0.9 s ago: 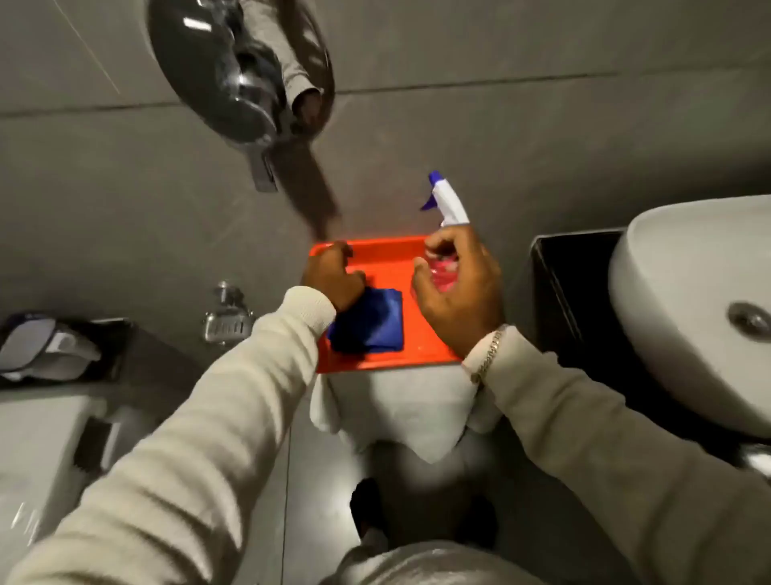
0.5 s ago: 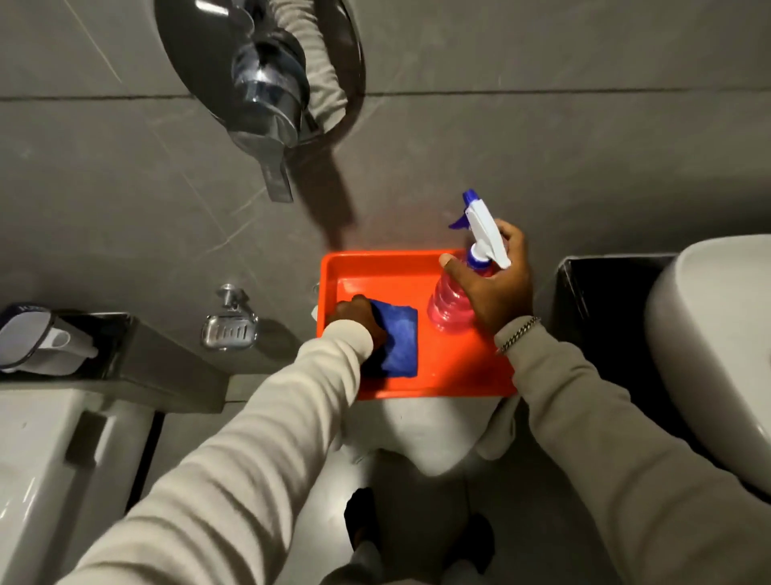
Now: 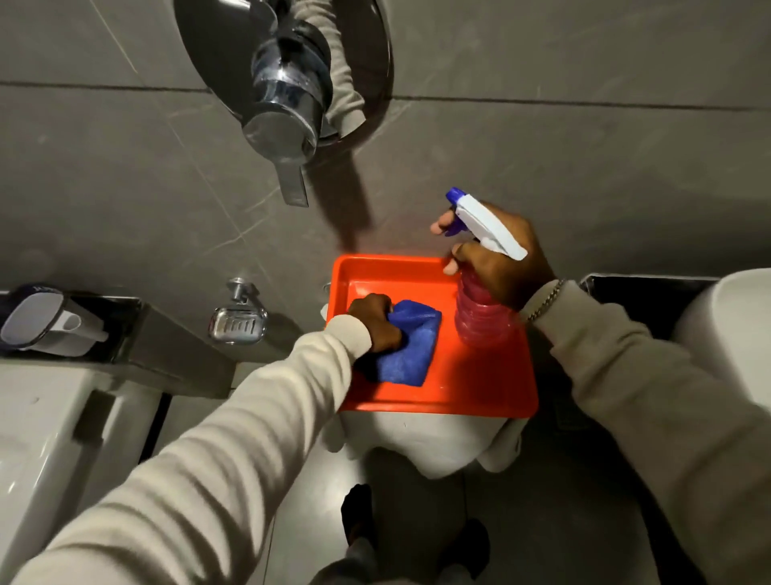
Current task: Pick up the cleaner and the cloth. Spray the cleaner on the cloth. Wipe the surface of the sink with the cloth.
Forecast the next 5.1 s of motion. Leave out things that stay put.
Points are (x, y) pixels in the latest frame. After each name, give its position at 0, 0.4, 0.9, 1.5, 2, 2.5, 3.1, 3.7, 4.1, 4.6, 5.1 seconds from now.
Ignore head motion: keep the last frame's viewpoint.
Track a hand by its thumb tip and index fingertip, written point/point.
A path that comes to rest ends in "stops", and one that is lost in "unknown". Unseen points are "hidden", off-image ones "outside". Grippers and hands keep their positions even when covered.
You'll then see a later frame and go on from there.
pink spray bottle with white trigger head: (487, 289) (575, 346) (593, 372) (583, 372) (567, 346) (482, 297) (472, 287) (454, 290) stops
folded blue cloth: (404, 344) (414, 305) (413, 321) (403, 317) (391, 310) (379, 326) (375, 340) (655, 472) (758, 544) outside outside
left hand: (400, 340)/(393, 326) (407, 313)/(414, 285) (403, 330)/(416, 293) (391, 329)/(405, 285) (380, 317)/(395, 276) (372, 333)/(370, 294) (361, 345)/(367, 300) (627, 471)/(630, 420) outside outside outside
right hand: (463, 252)/(441, 220) (451, 294)/(461, 296) (449, 347)/(465, 307) (451, 347)/(486, 343) (465, 328)/(467, 302) (482, 250)/(468, 243) (468, 237)/(489, 225) (631, 481)/(665, 448) (754, 579)/(754, 530) (699, 518)/(757, 542) (727, 549)/outside

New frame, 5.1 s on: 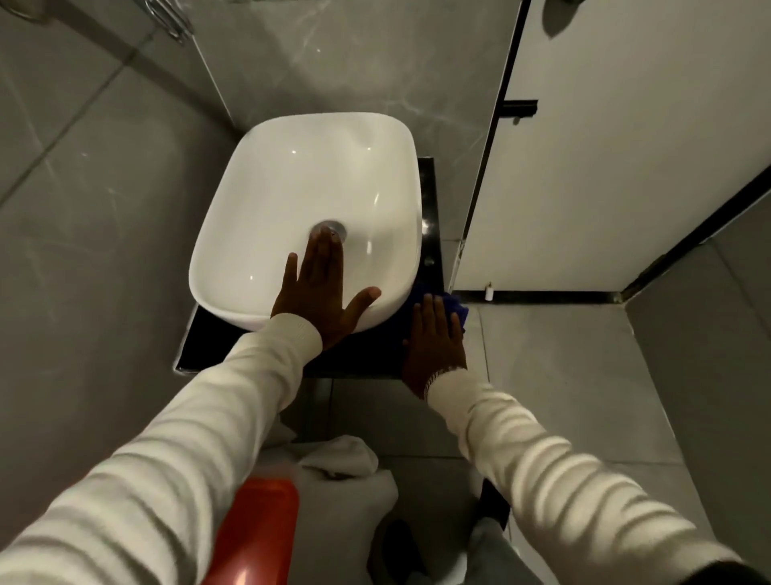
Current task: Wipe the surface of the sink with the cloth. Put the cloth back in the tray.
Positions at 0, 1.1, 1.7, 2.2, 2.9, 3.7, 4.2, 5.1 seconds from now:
folded blue cloth: (446, 314) (433, 268) (436, 260) (432, 241) (432, 199) (421, 168) (430, 218) (330, 504)
left hand: (373, 292)/(336, 236) (425, 252)/(362, 222) (442, 237)/(375, 210) (447, 227)/(379, 202) (450, 182)/(393, 161) (442, 163)/(386, 148) (463, 238)/(444, 229) (326, 529)/(319, 543)
right hand: (406, 338)/(421, 300) (429, 283)/(419, 251) (440, 274)/(426, 246) (434, 261)/(424, 226) (426, 224)/(423, 193) (415, 186)/(409, 159) (436, 220)/(440, 193) (360, 484)/(342, 482)

